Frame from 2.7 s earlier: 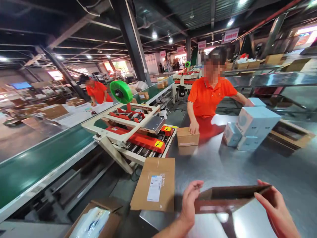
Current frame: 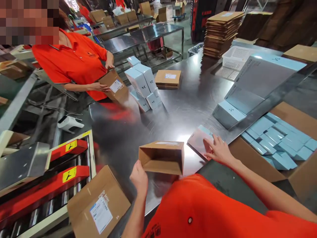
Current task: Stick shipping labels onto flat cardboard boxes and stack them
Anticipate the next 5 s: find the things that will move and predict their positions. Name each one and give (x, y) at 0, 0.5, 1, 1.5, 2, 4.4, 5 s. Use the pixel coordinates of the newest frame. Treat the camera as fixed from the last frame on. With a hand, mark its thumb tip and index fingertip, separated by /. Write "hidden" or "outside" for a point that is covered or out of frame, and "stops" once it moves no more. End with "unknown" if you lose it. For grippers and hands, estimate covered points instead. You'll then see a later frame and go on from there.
brown cardboard shipping box: (161, 158) (164, 148) (166, 138) hidden hidden hidden hidden
brown cardboard shipping box: (98, 205) (98, 205) (98, 205) (98, 205) (98, 205) (107, 203) (121, 193)
light blue product box: (202, 141) (206, 135) (195, 107) (165, 132) (173, 128) hidden hidden
right hand: (205, 150)/(204, 138) (207, 141)/(209, 138) (203, 123)/(215, 106) (181, 139)/(174, 129) (185, 124)/(179, 119) (128, 182)/(129, 170) (114, 165)/(115, 149)

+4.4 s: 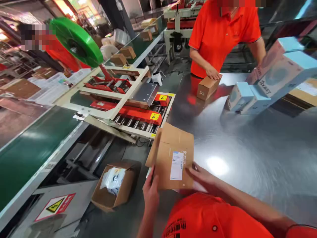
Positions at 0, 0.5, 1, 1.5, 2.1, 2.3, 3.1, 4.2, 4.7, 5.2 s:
brown cardboard shipping box: (173, 159) (202, 173) outside outside (313, 179) (273, 175) (295, 195) (265, 145) (163, 103) hidden
brown cardboard shipping box: hidden (165, 147) (165, 147) (165, 147) (165, 147) (165, 147) (165, 147) (175, 160) (180, 170) (195, 164)
left hand: (158, 175)/(155, 167) (167, 162)/(160, 150) (249, 144)/(239, 136) (284, 161)/(271, 144) (247, 153)/(245, 149) (254, 145)/(251, 138) (269, 154)/(264, 150) (208, 143)/(202, 133) (158, 165)/(156, 163) (171, 145)/(180, 150)
right hand: (194, 160)/(193, 149) (204, 143)/(209, 129) outside outside/(316, 204) outside/(312, 184) outside outside (262, 162)/(272, 148) (169, 110)/(171, 100) (208, 131)/(214, 126)

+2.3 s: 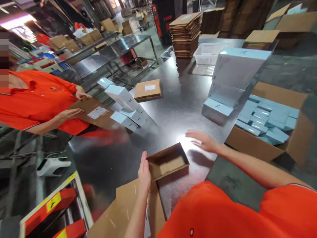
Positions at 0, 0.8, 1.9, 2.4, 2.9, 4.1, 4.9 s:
brown cardboard shipping box: (167, 163) (182, 158) (160, 141) (57, 215) hidden hidden hidden
brown cardboard shipping box: (131, 212) (131, 212) (152, 214) (168, 205) (163, 191) (171, 157) hidden
light blue product box: (217, 111) (186, 144) hidden hidden hidden hidden hidden
light blue product box: (240, 67) (240, 67) (240, 67) (240, 67) (240, 67) (240, 67) (221, 71)
left hand: (148, 155)/(148, 148) (161, 147)/(160, 145) (139, 180)/(130, 177) outside outside/(121, 229) unknown
right hand: (192, 131)/(190, 126) (208, 150)/(198, 140) (170, 148)/(165, 135) (76, 206)/(68, 192) (127, 174)/(130, 161) (173, 148)/(171, 146) (230, 78)/(237, 56)

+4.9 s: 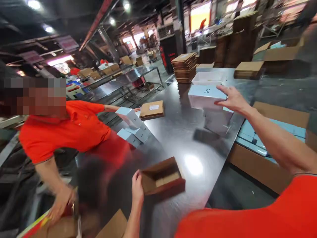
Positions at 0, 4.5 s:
brown cardboard shipping box: (113, 227) (158, 194)
right hand: (214, 102)/(218, 86) (181, 161)/(175, 152)

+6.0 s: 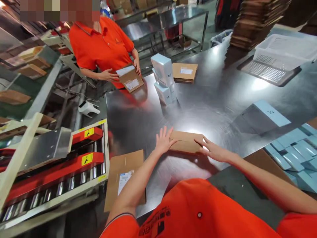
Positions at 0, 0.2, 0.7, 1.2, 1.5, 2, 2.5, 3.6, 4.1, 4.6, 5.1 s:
brown cardboard shipping box: (186, 142) (173, 135) (86, 142) hidden hidden hidden hidden hidden hidden hidden hidden
brown cardboard shipping box: (125, 180) (125, 180) (103, 184) (84, 188) (61, 194) (139, 180) (145, 167) (165, 165) (173, 150) (179, 146) (187, 148)
light blue product box: (263, 119) (263, 119) (263, 119) (263, 119) (263, 119) (263, 119) (263, 119) (263, 119) (263, 119) (264, 114) (178, 139)
left hand: (178, 138)/(173, 127) (156, 140)/(150, 132) unknown
right hand: (199, 148)/(195, 138) (183, 145)/(180, 130) (100, 144)/(98, 131) (114, 148)/(118, 145) (129, 133)/(138, 122) (182, 139)/(189, 128) (172, 164)/(178, 138) (188, 148)/(181, 142) (180, 153)/(173, 152) (263, 118)/(277, 109) (199, 144)/(190, 132)

